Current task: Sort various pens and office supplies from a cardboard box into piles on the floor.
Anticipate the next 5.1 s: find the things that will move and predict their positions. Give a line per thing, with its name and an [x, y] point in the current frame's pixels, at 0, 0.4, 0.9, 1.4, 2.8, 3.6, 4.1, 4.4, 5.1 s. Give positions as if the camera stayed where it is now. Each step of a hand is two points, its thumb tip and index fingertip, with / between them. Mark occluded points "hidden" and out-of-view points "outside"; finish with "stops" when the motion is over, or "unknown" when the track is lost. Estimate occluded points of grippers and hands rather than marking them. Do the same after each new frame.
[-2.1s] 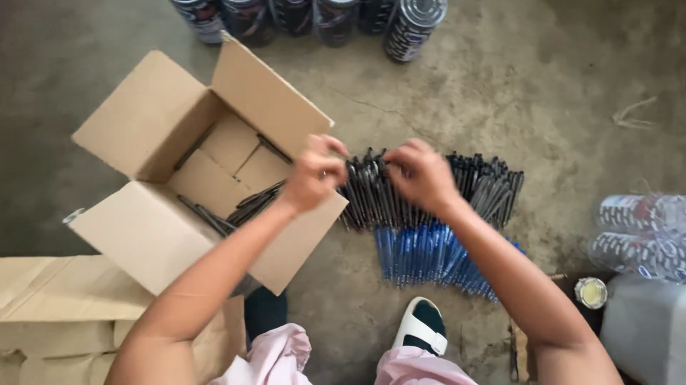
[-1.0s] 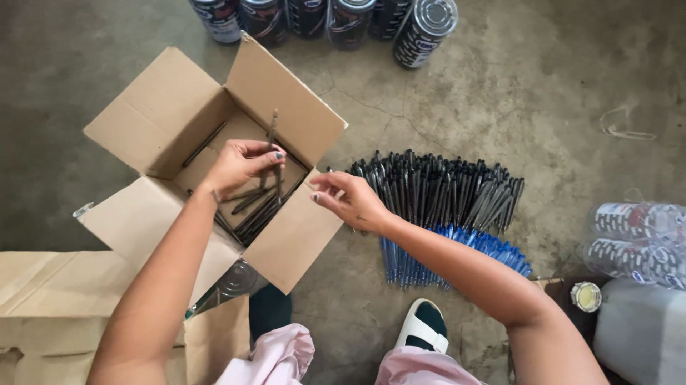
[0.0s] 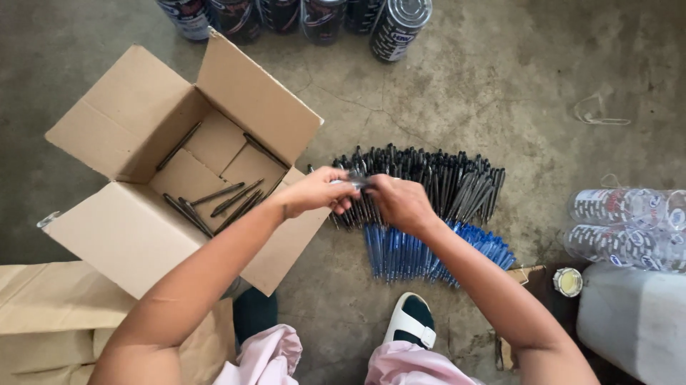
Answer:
open cardboard box: [199, 171] [199, 171] [199, 171] [199, 171] [199, 171] [199, 171] [199, 171] [199, 171] [215, 198]
pair of black pens: [356, 183] [422, 186] [411, 186] hidden hidden hidden hidden hidden hidden
small bunch of black pens: [227, 198] [227, 198] [227, 198] [234, 203] [360, 167] [398, 183] hidden hidden hidden
small bunch of black pens: hidden hidden hidden hidden hidden hidden [249, 220] [249, 220] [260, 234]
left hand: [353, 188]/[357, 183] [348, 182]/[353, 176] [331, 168]/[338, 164] [237, 201]/[232, 191] [324, 158]/[325, 137] [378, 179]/[374, 168] [363, 159]/[367, 148] [260, 168]/[250, 168] [276, 234]/[275, 227]
right hand: [374, 193]/[374, 183] [417, 200]/[413, 206] [405, 198]/[419, 190] [353, 189]/[357, 185] [402, 179]/[396, 166] [408, 175]/[405, 161] [364, 167]/[372, 162] [299, 227]/[290, 214] [302, 228]/[294, 222]

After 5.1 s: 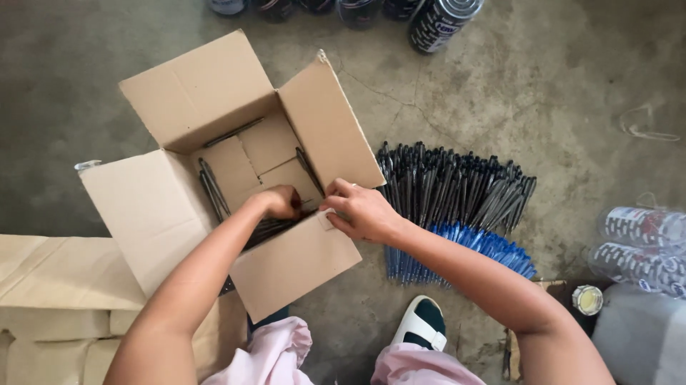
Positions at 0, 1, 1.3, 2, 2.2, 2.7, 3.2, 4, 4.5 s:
open cardboard box: [244, 176] [262, 175] stops
small bunch of black pens: [283, 216] [325, 141] [374, 156] [491, 207] [471, 202] [499, 196] [495, 192] hidden hidden
left hand: [298, 217]/[296, 210] [324, 127]/[328, 119] [366, 143]/[374, 130] [455, 215]/[474, 188] [451, 220]/[450, 214] [444, 209]/[441, 211] [450, 211]/[451, 203] [279, 202]/[281, 183] [282, 229]/[279, 214]
right hand: [332, 217]/[324, 209] [347, 199]/[341, 200] [409, 169]/[401, 166] [489, 218]/[491, 219] [470, 213]/[469, 210] [504, 195]/[502, 192] [508, 172]/[511, 158] [336, 229]/[343, 225] [338, 225]/[337, 218]

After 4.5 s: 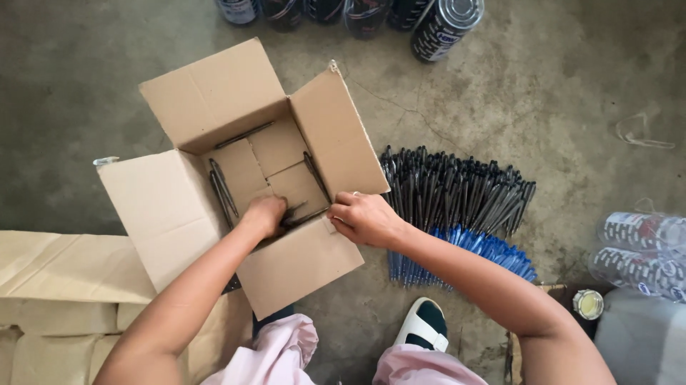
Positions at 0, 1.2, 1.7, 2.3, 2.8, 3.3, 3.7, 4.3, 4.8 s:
small bunch of black pens: [281, 217] [370, 159] [461, 180] [441, 219] [452, 197] [491, 194] hidden hidden hidden
pair of black pens: hidden hidden [335, 188] [335, 188] [335, 188] [335, 188] [335, 188] [316, 177] [308, 155]
left hand: [280, 231]/[277, 217] [379, 147]/[380, 147] [411, 162]/[419, 160] [421, 212]/[425, 212] [432, 206]/[438, 201] [429, 198]/[439, 193] [288, 138]/[290, 137] [312, 165]/[304, 167] [297, 144]/[294, 150]
right hand: [333, 222]/[332, 216] [397, 180]/[382, 172] [495, 186]/[486, 183] [476, 187]/[474, 169] [472, 188]/[465, 181] [487, 190]/[497, 168] [458, 165]/[457, 159] [372, 194]/[369, 188] [376, 194]/[373, 180]

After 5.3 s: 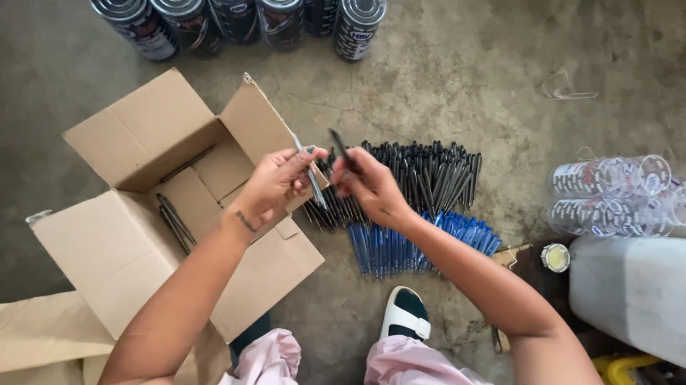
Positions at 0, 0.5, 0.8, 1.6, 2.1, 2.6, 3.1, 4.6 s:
open cardboard box: [199, 205] [199, 205] [199, 205] [199, 205] [199, 205] [199, 205] [184, 213] [201, 217]
pair of black pens: [324, 163] [404, 171] [450, 166] hidden hidden hidden hidden hidden
small bunch of black pens: [175, 222] [175, 222] [175, 222] [175, 222] [175, 227] [192, 189] [181, 180] [346, 208]
left hand: [311, 154]/[323, 160] [370, 202]/[375, 208] [359, 212]/[364, 213] [307, 191]/[317, 200] [184, 215]/[180, 211] [191, 200]/[179, 178] [171, 188]/[160, 184] [350, 188]/[353, 191]
right hand: [342, 177]/[337, 170] [400, 173]/[402, 170] [435, 176]/[440, 179] [400, 172]/[402, 161] [293, 240]/[280, 238] [285, 244]/[274, 244] [276, 272]/[249, 248] [356, 227]/[347, 222]

